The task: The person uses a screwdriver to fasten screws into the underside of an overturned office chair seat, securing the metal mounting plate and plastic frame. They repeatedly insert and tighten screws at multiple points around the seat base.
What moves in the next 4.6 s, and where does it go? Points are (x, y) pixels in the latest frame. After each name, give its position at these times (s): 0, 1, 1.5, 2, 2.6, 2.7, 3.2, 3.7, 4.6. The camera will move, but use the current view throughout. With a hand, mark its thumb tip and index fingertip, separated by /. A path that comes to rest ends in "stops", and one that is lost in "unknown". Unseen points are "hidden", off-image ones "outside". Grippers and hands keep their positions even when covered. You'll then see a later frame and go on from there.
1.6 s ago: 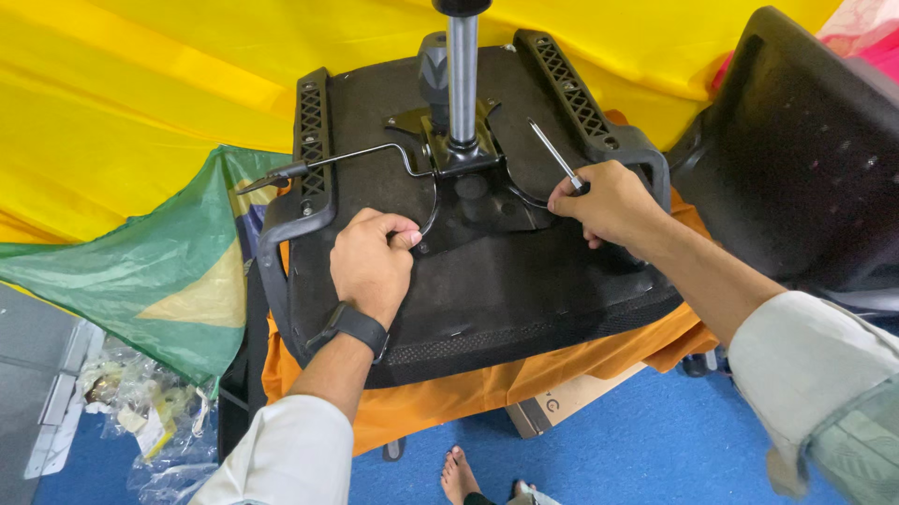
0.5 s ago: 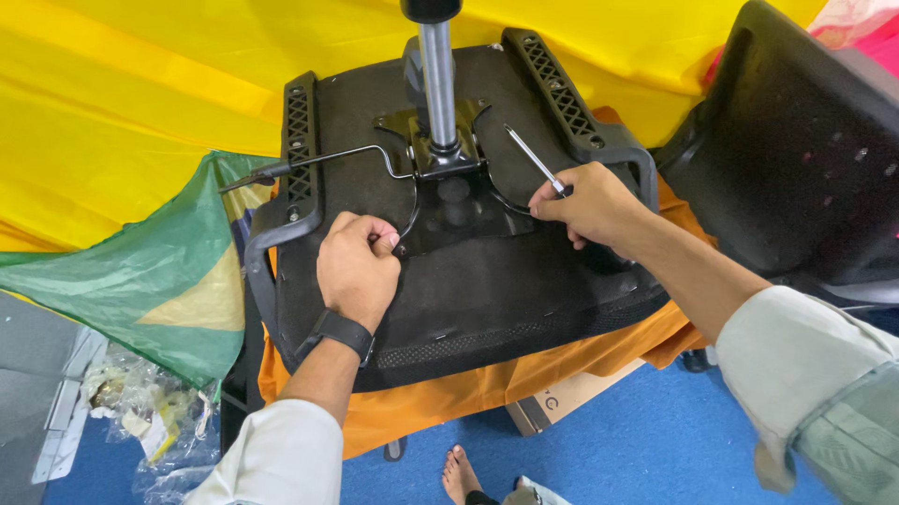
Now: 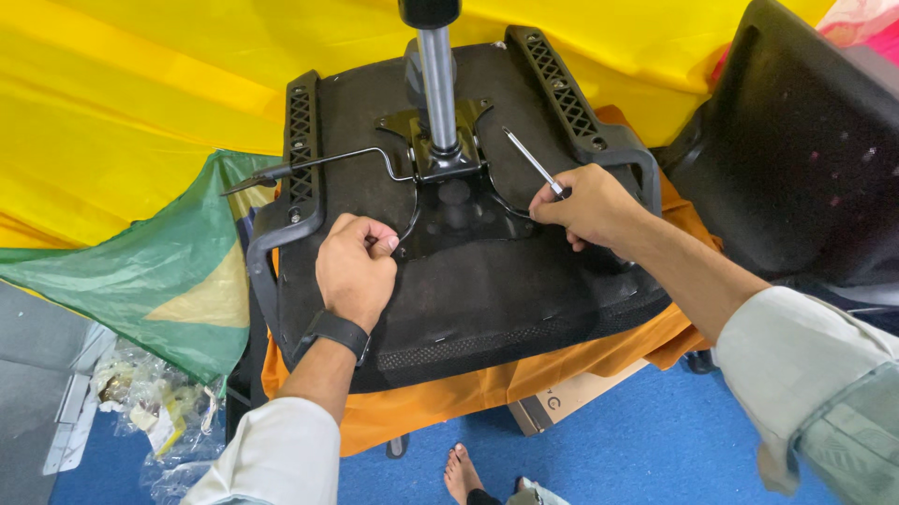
black-handled screwdriver: (559, 191) (556, 189) (560, 188) (557, 190) (540, 218) (522, 248) (526, 263) (549, 186) (564, 181)
black office chair seat with armrests: (455, 222) (455, 222) (455, 222) (455, 222) (455, 222) (455, 222) (455, 222) (455, 222) (517, 178)
left hand: (392, 239)/(389, 239) (400, 236)/(397, 228) (396, 236)/(396, 232) (395, 239)/(394, 236) (437, 200)/(424, 195) (432, 182)/(454, 186) (433, 188)/(452, 192) (522, 209)/(519, 212) (675, 224)/(667, 199)
right hand: (537, 216)/(540, 218) (538, 211)/(542, 217) (538, 211)/(540, 217) (537, 215)/(539, 218) (549, 258)/(507, 218) (531, 286)/(496, 238) (532, 283)/(542, 299) (553, 177)/(573, 181) (633, 238)/(627, 237)

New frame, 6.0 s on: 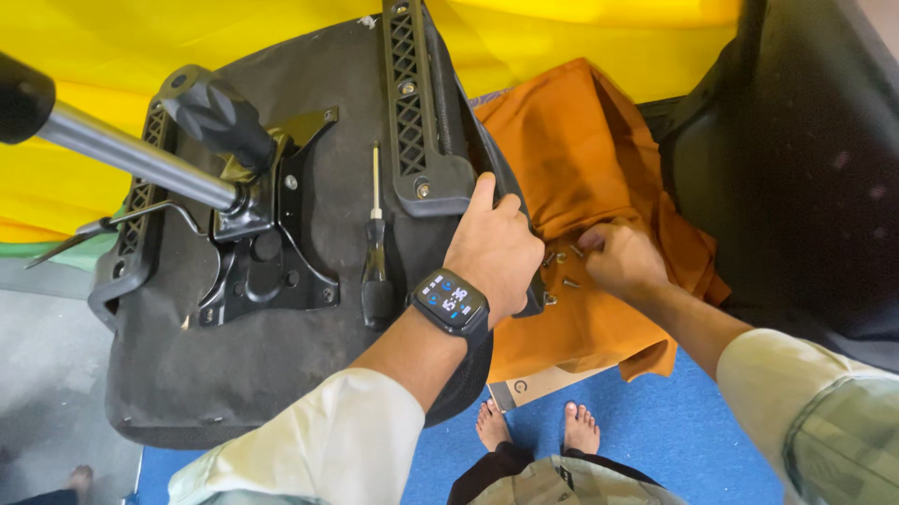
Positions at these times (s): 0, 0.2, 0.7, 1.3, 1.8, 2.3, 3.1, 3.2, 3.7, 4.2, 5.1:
small silver screw: hidden hidden hidden hidden hidden hidden (580, 244) (577, 242) (525, 276) (356, 336) (265, 390)
silver metal washer: hidden hidden hidden hidden hidden hidden (586, 256) (585, 262) (527, 278) (428, 304) (292, 360)
black office chair seat with armrests: (298, 241) (299, 243) (308, 241) (300, 242) (316, 233) (316, 237) stops
left hand: (511, 284)/(511, 266) (512, 278)/(514, 267) (514, 281)/(520, 268) (534, 307)/(538, 299) (519, 386)/(524, 374) (522, 395)/(522, 390) (526, 376)/(526, 376) (524, 347)/(522, 347) (534, 296)/(527, 272) (364, 342)/(352, 327) (269, 394)/(257, 382)
right hand: (598, 254)/(583, 240) (596, 248)/(574, 218) (570, 244)/(567, 238) (583, 257)/(581, 236) (571, 267)/(574, 252) (570, 231)/(573, 224) (577, 237)/(572, 247) (581, 238)/(581, 252) (536, 263)/(538, 293) (423, 312)/(399, 289) (274, 372)/(279, 335)

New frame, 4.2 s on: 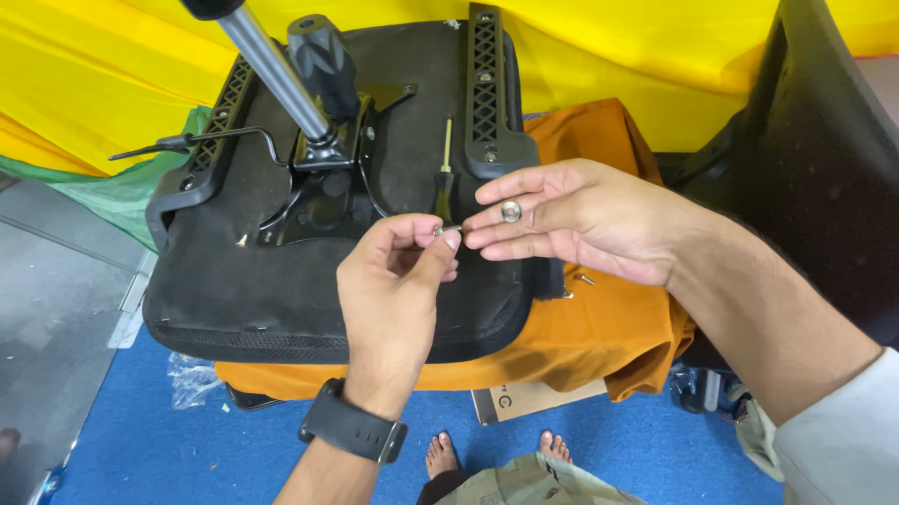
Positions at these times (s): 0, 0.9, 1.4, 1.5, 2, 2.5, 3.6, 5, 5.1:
small silver screw: (445, 230) (356, 263) (368, 283) (367, 279) (361, 277) (373, 265) (380, 211) (410, 203) (412, 202)
silver metal washer: (511, 212) (376, 250) (368, 280) (367, 276) (371, 270) (374, 265) (380, 211) (410, 203) (412, 202)
left hand: (453, 234)/(442, 224) (359, 267)/(352, 255) (363, 289)/(352, 279) (362, 282)/(349, 271) (371, 277)/(358, 268) (370, 273)/(365, 257) (358, 256)/(354, 229) (386, 215)/(379, 210) (383, 215)/(379, 210)
right hand: (513, 211)/(484, 202) (365, 252)/(362, 233) (376, 271)/(371, 266) (380, 265)/(374, 267) (360, 280)/(366, 273) (379, 264)/(380, 265) (383, 206)/(384, 207) (416, 205)/(416, 195) (419, 203)/(417, 195)

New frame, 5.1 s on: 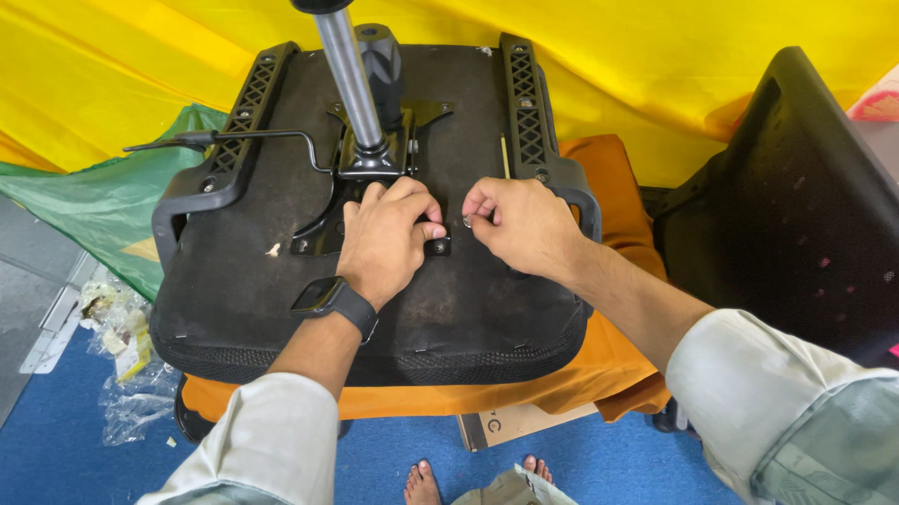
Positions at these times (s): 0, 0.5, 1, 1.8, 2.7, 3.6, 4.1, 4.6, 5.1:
black-handled screwdriver: (506, 171) (506, 171) (506, 171) (506, 171) (506, 171) (501, 200) (502, 199) (501, 204) (513, 173)
small silver screw: (468, 222) (475, 219) (469, 218) (466, 219) (439, 223) (425, 229) (435, 233) (438, 240) (438, 244)
silver metal washer: (468, 222) (475, 219) (469, 218) (466, 219) hidden (425, 230) (435, 235) (438, 242) hidden
left hand: (439, 232)/(434, 228) (425, 226)/(432, 227) (429, 229)/(438, 230) (434, 234)/(439, 230) (436, 228)/(443, 226) (414, 232)/(425, 222) (426, 236)/(436, 229) (428, 240)/(434, 238) (429, 247)/(432, 240)
right hand: (477, 223)/(473, 214) (483, 220)/(479, 212) (473, 217)/(472, 209) (471, 218)/(470, 210) (449, 223)/(447, 216) (496, 270)/(490, 215) (495, 272)/(490, 218) (502, 257)/(514, 187) (534, 183)/(534, 149)

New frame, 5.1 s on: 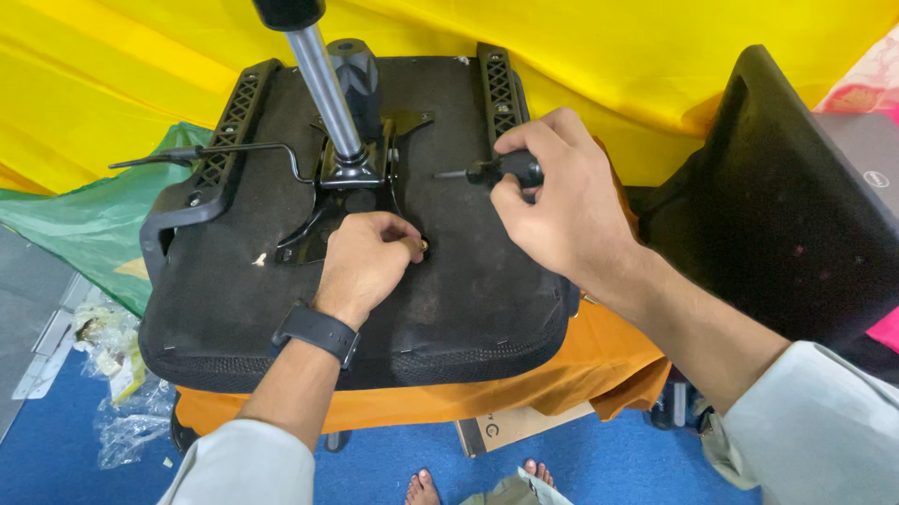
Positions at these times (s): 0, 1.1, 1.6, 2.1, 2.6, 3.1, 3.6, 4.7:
black-handled screwdriver: (489, 173) (441, 150) (421, 163) (406, 168) (401, 175) (398, 173) (402, 172) (409, 163)
right hand: (509, 181)/(507, 148) (440, 119)/(443, 47) (392, 144)/(412, 57) (375, 141)/(379, 76) (358, 123)/(357, 76) (372, 125)/(363, 85) (386, 132)/(372, 77) (387, 110)/(384, 77)

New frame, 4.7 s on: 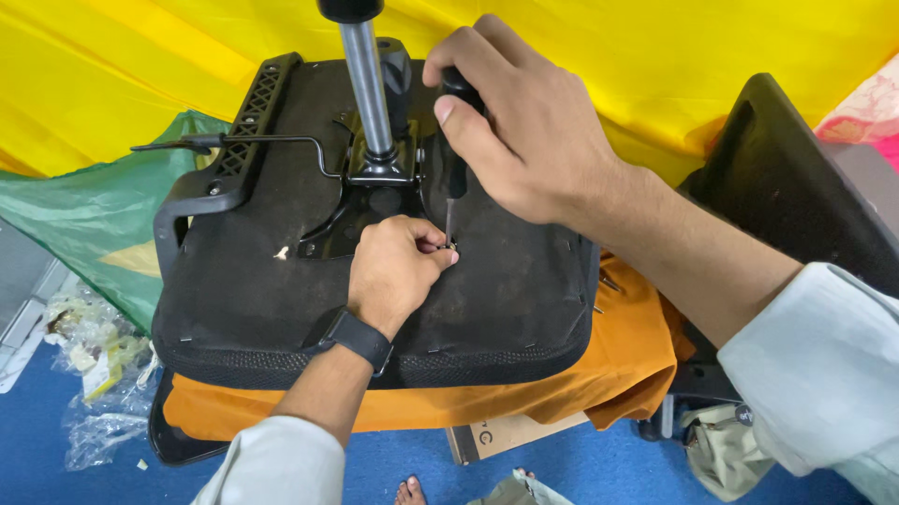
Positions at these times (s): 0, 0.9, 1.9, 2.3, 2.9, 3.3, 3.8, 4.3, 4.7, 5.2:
black-handled screwdriver: (455, 166) (450, 165) (444, 164) (441, 170) (440, 171) (443, 178) (440, 176) (433, 176) stops
right hand: (443, 112)/(443, 80) (437, 100)/(420, 64) (434, 123)/(421, 71) (420, 125)/(424, 79) (413, 125)/(419, 90) (424, 134)/(420, 94) (425, 128)/(419, 84) (437, 134)/(410, 82) (431, 108)/(418, 68) (419, 123)/(421, 79)

